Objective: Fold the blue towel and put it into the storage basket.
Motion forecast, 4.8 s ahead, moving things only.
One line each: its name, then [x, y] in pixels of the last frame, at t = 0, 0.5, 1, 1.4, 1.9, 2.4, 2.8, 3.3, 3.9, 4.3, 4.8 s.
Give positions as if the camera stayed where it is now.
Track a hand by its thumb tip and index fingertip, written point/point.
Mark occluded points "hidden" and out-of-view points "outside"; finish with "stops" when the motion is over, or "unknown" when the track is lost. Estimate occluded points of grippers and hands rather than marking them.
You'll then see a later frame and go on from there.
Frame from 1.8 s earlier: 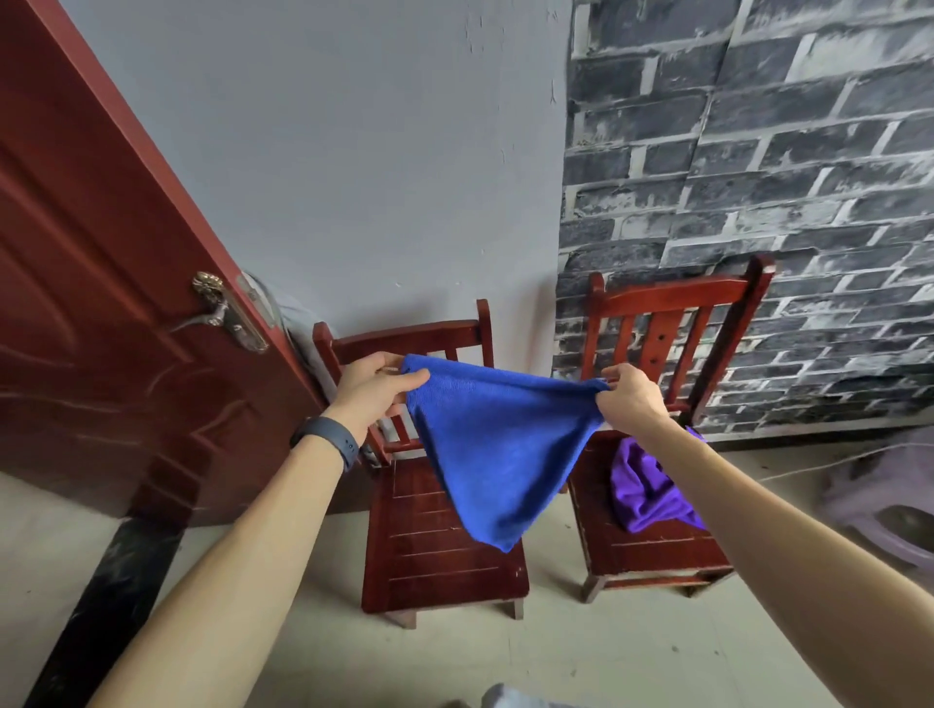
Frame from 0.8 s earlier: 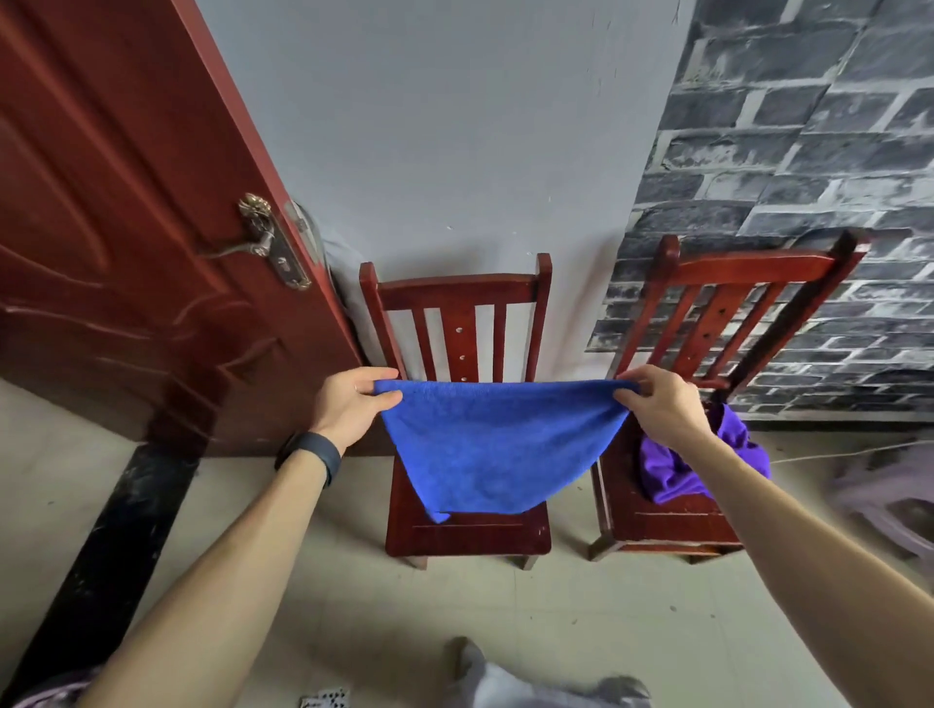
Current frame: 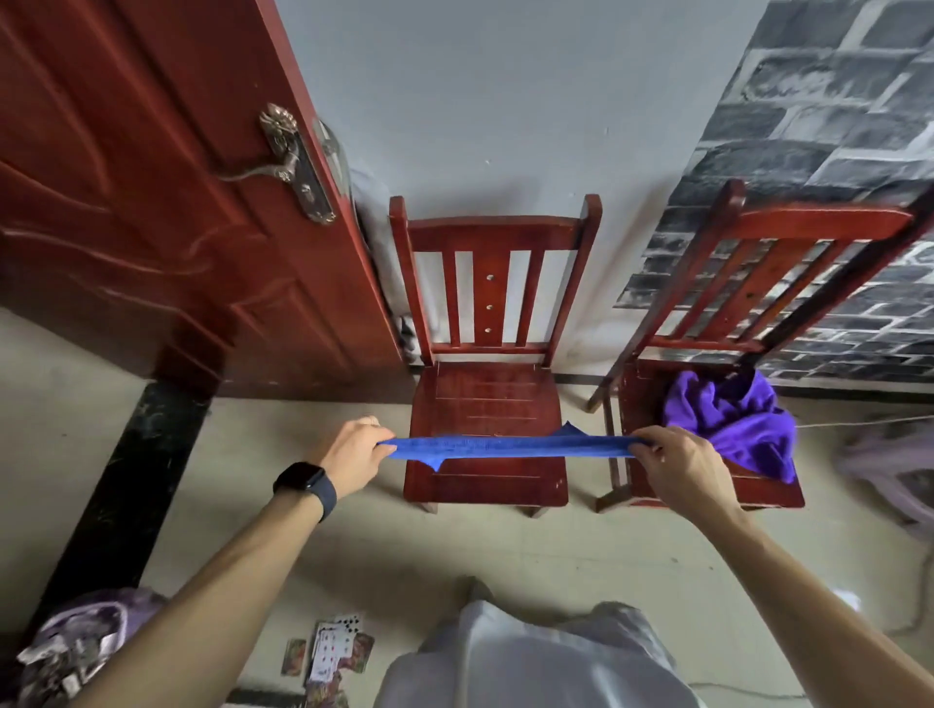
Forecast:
blue towel: [511, 447] [503, 465] [490, 413] [489, 418] [489, 417] [491, 400] [489, 402] [494, 399] [494, 405] stops
left hand: [387, 443]/[380, 452] [398, 415]/[397, 423] [416, 363]/[415, 370] [425, 447]/[411, 444] [420, 472]/[417, 478] [418, 440]/[415, 444] [423, 433]/[422, 438] [459, 402]/[460, 407] [443, 428]/[438, 430] [428, 436]/[429, 439] [420, 457]/[419, 468]
right hand: [636, 446]/[631, 438] [597, 419]/[596, 417] [563, 362]/[565, 365] [544, 462]/[557, 461] [544, 482]/[549, 488] [564, 437]/[565, 437] [561, 449]/[560, 452] [555, 442]/[557, 445] [553, 461]/[558, 462] [554, 461]/[561, 461] [551, 470]/[555, 470]

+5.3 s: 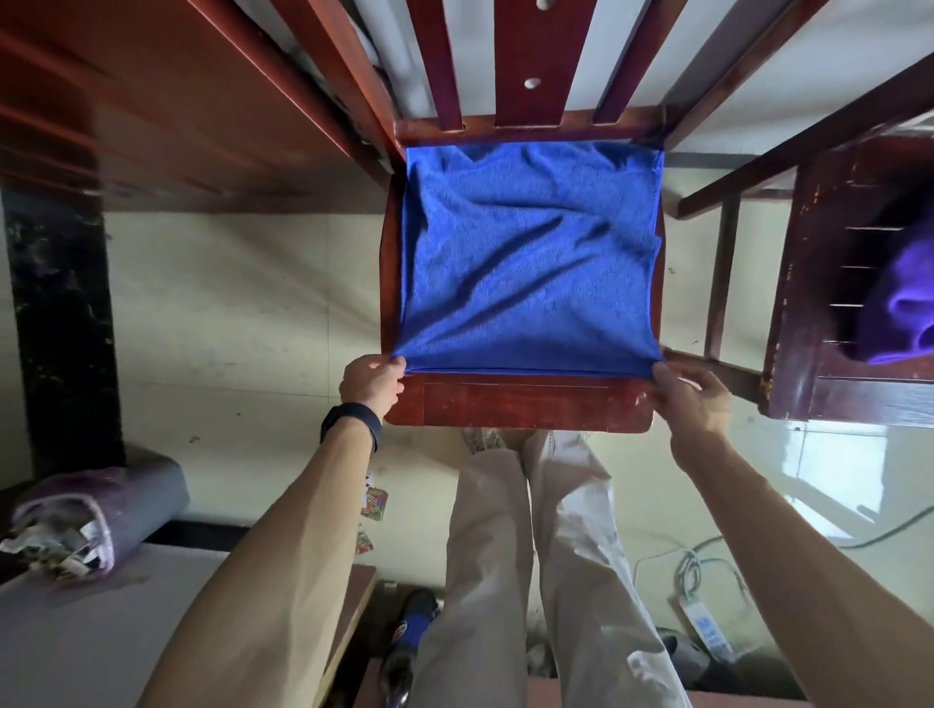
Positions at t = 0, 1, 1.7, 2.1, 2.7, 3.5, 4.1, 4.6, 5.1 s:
blue towel: [530, 260] [551, 471] [602, 510] [559, 463] [578, 73] [517, 374] [520, 338] [520, 335] [522, 330]
left hand: [408, 361]/[406, 367] [154, 411]/[193, 396] outside outside/[9, 404] outside [360, 443]/[372, 436] [396, 289]/[392, 287] [399, 275]/[397, 278] [399, 267]/[391, 262]
right hand: [658, 368]/[667, 372] outside outside outside outside [680, 478]/[673, 477] [660, 302]/[658, 301] [654, 283]/[651, 282] [649, 269]/[666, 280]

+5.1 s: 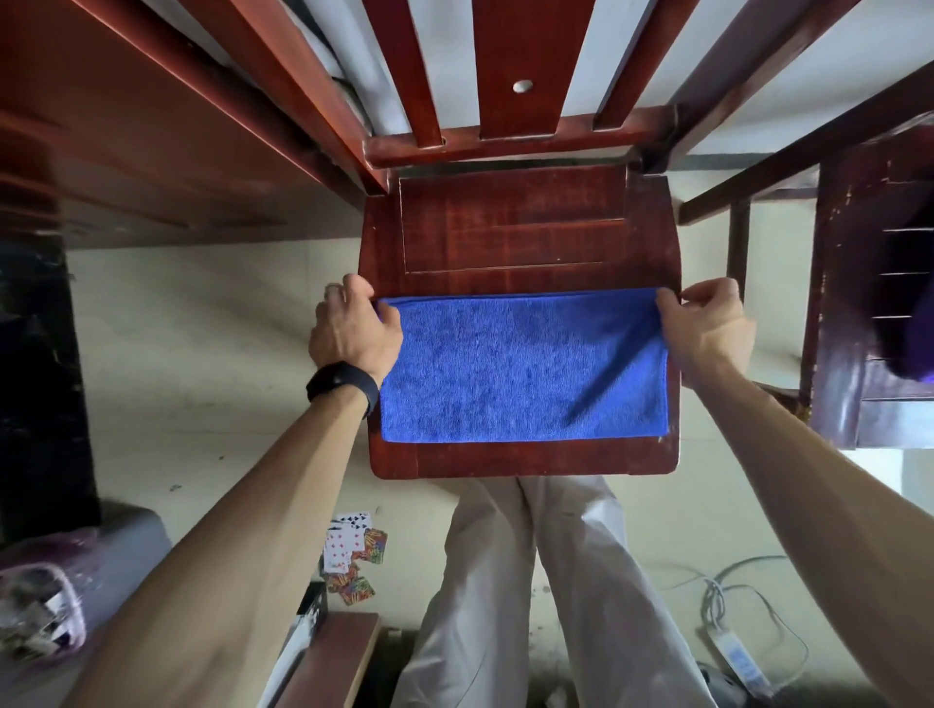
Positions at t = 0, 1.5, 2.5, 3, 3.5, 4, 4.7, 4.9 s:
blue towel: [525, 366] [544, 300] [582, 468] [565, 398] [562, 389] stops
left hand: [380, 303]/[371, 296] [565, 414]/[535, 419] [529, 611]/[540, 553] [488, 360]/[480, 364] [483, 338]/[473, 337] [540, 399]/[529, 345] [495, 392]/[489, 391] [498, 392]/[498, 401]
right hand: [666, 289]/[685, 300] [673, 365]/[683, 343] [688, 589]/[664, 545] [638, 335]/[635, 341] [622, 312]/[629, 337] [571, 393]/[582, 341] [615, 374]/[636, 361] [617, 373]/[626, 362]

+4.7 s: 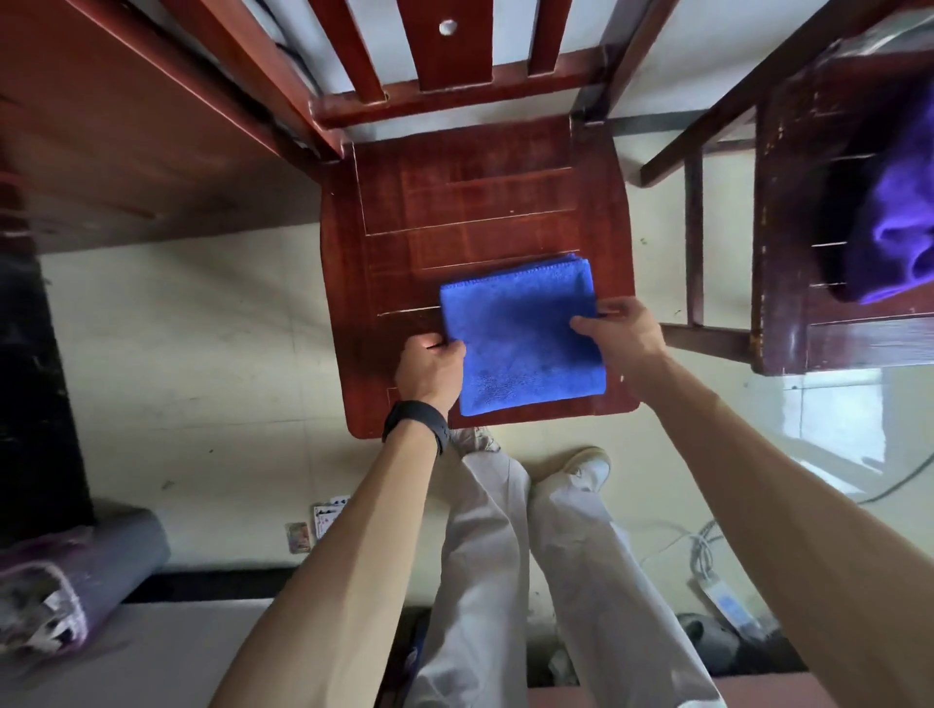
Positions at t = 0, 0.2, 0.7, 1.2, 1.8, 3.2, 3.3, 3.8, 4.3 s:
blue towel: [522, 334] [524, 333] [677, 390] hidden hidden hidden hidden outside outside
left hand: [460, 343]/[455, 344] [462, 342]/[461, 349] [575, 347]/[597, 305] unknown
right hand: [572, 316]/[594, 304] [574, 314]/[584, 305] [768, 405]/[766, 359] unknown

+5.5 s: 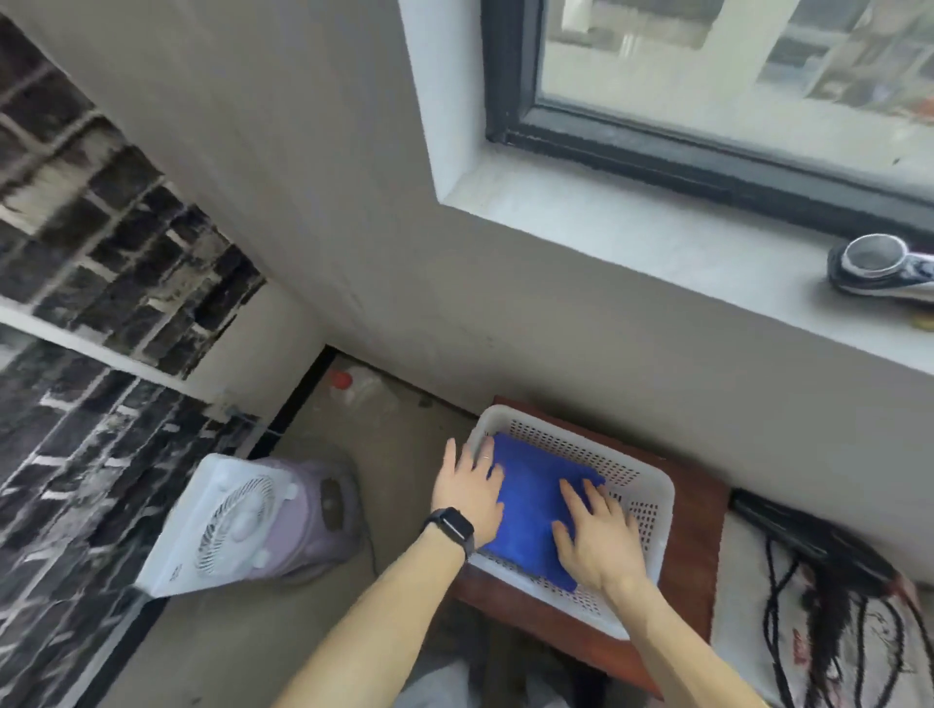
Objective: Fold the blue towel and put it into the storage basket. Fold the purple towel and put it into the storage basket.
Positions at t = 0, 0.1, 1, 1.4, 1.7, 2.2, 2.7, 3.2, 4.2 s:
left hand: [502, 497]/[500, 452] [477, 505]/[468, 465] outside outside outside outside outside outside unknown
right hand: [555, 517]/[568, 478] [550, 522]/[556, 484] outside unknown

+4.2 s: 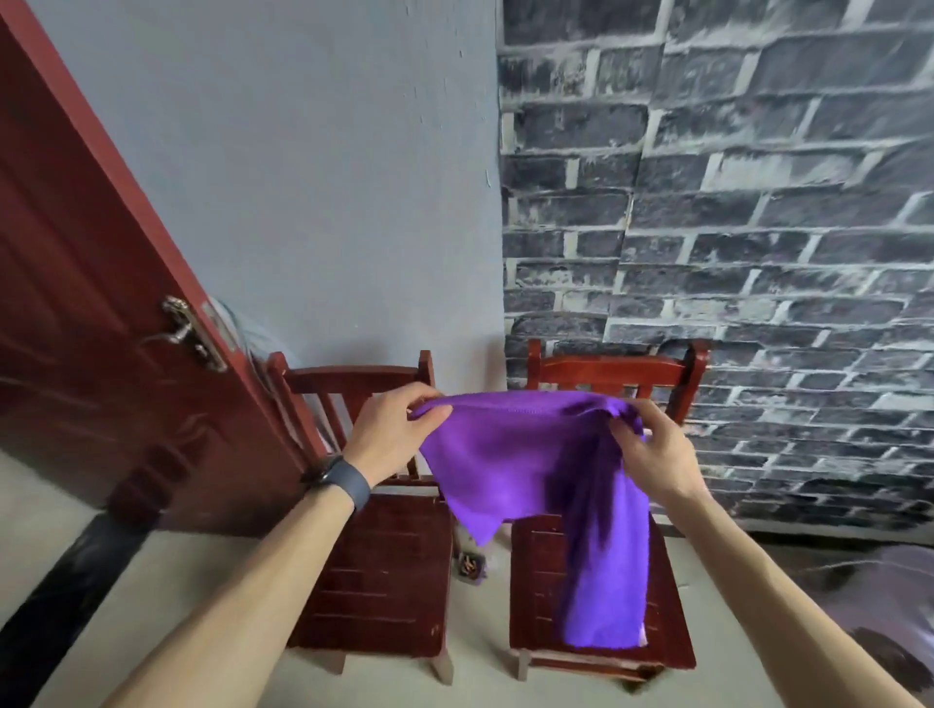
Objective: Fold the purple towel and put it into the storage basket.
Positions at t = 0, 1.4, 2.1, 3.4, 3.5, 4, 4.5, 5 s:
purple towel: [555, 474] [375, 505] [340, 466] [392, 492] [385, 488] [387, 505] [369, 517] [366, 541]
left hand: [447, 408]/[444, 403] [247, 396]/[256, 391] [295, 324]/[299, 319] [365, 457]/[376, 418] [346, 478]/[355, 420] [247, 456]/[261, 468] [226, 469]/[239, 453] [237, 547]/[244, 516]
right hand: [608, 425]/[607, 419] [430, 405]/[428, 407] [353, 362]/[355, 348] [405, 517]/[403, 531] [417, 499]/[410, 508] [482, 434]/[472, 459] [482, 458]/[479, 450] [480, 503]/[471, 476]

